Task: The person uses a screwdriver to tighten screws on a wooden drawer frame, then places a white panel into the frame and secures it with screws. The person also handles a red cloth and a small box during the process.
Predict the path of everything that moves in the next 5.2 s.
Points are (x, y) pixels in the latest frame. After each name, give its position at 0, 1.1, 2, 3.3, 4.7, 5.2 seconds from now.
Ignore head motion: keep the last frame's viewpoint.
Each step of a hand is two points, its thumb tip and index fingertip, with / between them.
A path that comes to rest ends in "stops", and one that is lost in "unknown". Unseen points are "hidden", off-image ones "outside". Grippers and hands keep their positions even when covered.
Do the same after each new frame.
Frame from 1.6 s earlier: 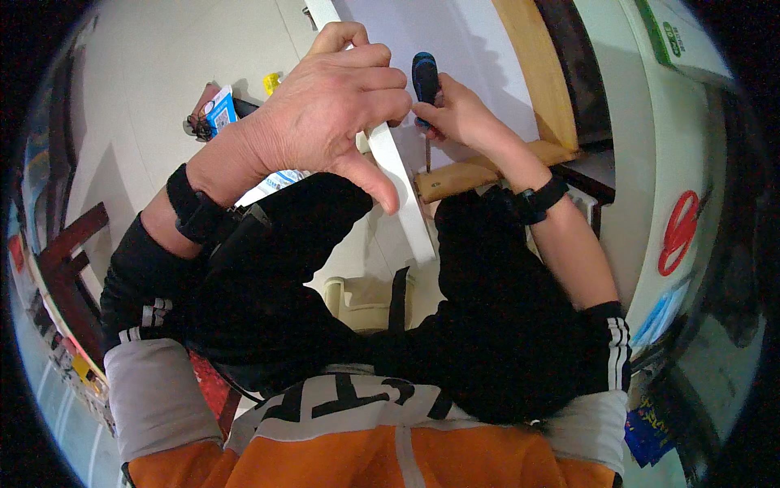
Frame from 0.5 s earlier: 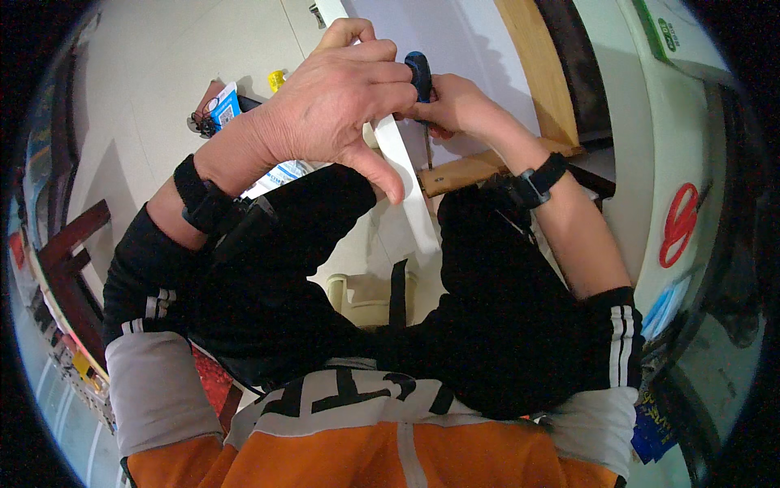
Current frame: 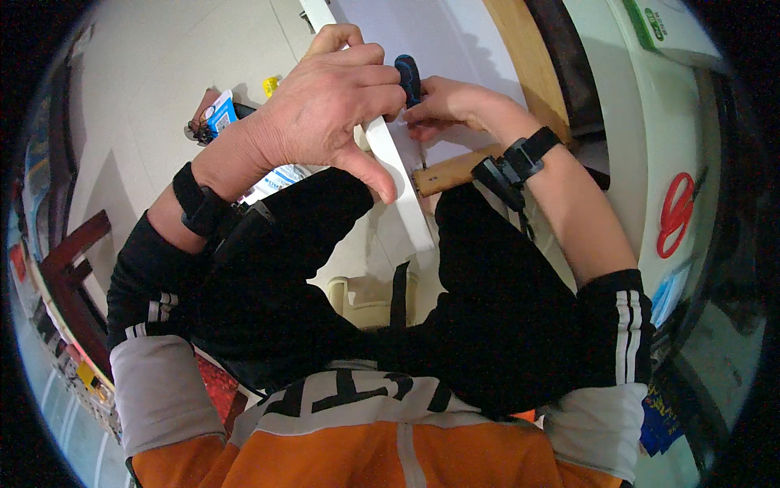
blue and black screwdriver: (412, 98) (405, 99) (403, 101) (399, 109) (401, 100) (392, 98)
left hand: (376, 203)/(376, 114) (378, 205)/(374, 116) (379, 206)/(371, 114) (373, 200)/(375, 105) (370, 183)/(365, 102) (371, 178)/(367, 100)
right hand: (399, 114)/(408, 119) (389, 121)/(403, 120) (393, 127)/(406, 118) (371, 82)/(366, 62) (376, 80)/(385, 67) (366, 80)/(366, 63)

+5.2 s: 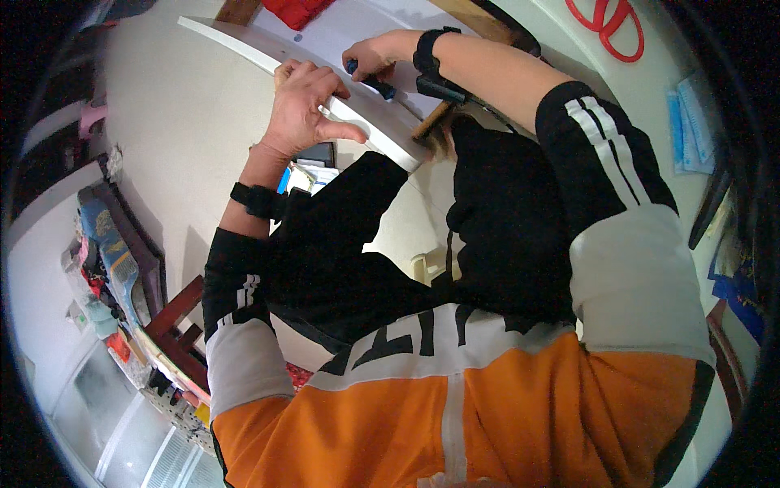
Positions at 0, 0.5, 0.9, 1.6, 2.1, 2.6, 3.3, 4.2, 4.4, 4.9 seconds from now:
blue and black screwdriver: (381, 88) (382, 86) (383, 87) (389, 80) (386, 83) (365, 48) outside (392, 52) (387, 80) (385, 96)
left hand: (365, 145)/(338, 96) (369, 145)/(338, 96) (372, 144)/(342, 95) (371, 146)/(343, 93) (368, 144)/(339, 94) (363, 142)/(341, 59) (336, 92)/(279, 67) (321, 111)/(313, 102) (324, 127)/(323, 119) (275, 155)/(276, 143)
right hand: (352, 85)/(347, 73) (361, 81)/(347, 74) (358, 85)/(359, 75) (362, 72)/(371, 57) (359, 82)/(360, 63) (340, 27)/(350, 6) outside (396, 50)/(400, 35) (391, 91)/(404, 85) (372, 70)/(387, 64)

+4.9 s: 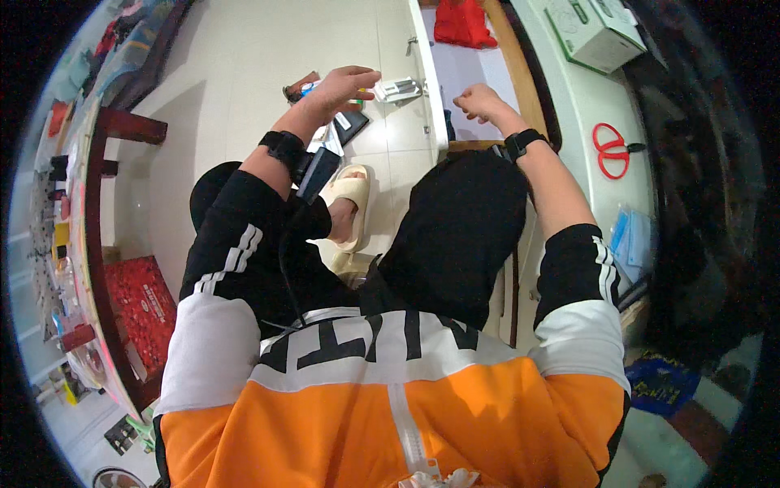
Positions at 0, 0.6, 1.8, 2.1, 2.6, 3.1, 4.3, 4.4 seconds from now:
white and green mask box: (594, 32) (590, 23) (492, 78) (484, 90) (480, 101) stops
red cloth: (463, 23) (463, 23) (463, 23) (463, 23) (463, 23) (458, 16) outside outside
left hand: (380, 74)/(373, 75) (471, 3)/(467, 18) (474, 11)/(466, 21) (469, 21)/(454, 26) (477, 42)/(468, 34) (441, 11)/(437, 10) (439, 29)/(420, 9) (442, 34)/(423, 12)
right hand: (453, 101)/(462, 107) (589, 21)/(637, 29) (493, 95)/(526, 68) (476, 114)/(510, 83) (470, 123)/(508, 96) (467, 40)/(481, 35) outside outside

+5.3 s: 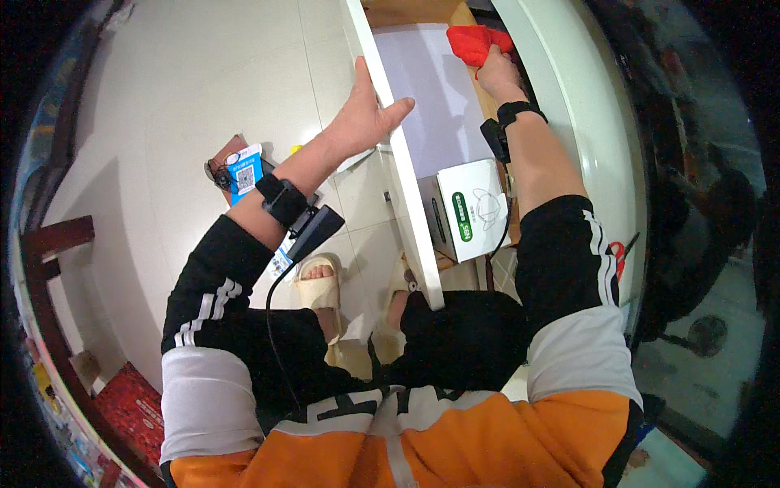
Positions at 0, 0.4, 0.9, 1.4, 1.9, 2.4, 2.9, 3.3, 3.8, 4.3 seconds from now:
red cloth: (477, 44) (494, 80) (433, 86) (429, 96) (432, 103) (427, 101) (386, 227) (387, 253) (364, 240) (322, 223)
left hand: (411, 103)/(380, 63) (415, 97)/(382, 65) (380, 93)/(379, 103) (361, 109)/(380, 98) (351, 111)/(364, 108) (355, 122)/(363, 102) (323, 105)/(327, 65) (364, 143)/(384, 111) (311, 142)/(327, 97) (264, 135)/(278, 90)
right hand: (482, 65)/(494, 50) (492, 102)/(506, 83) (434, 101)/(457, 55) (428, 105)/(455, 69) (428, 110)/(454, 75) (427, 109)/(449, 75) (366, 193)/(367, 174) (392, 130)/(388, 105) (378, 130)/(377, 123) (365, 146)/(367, 126)

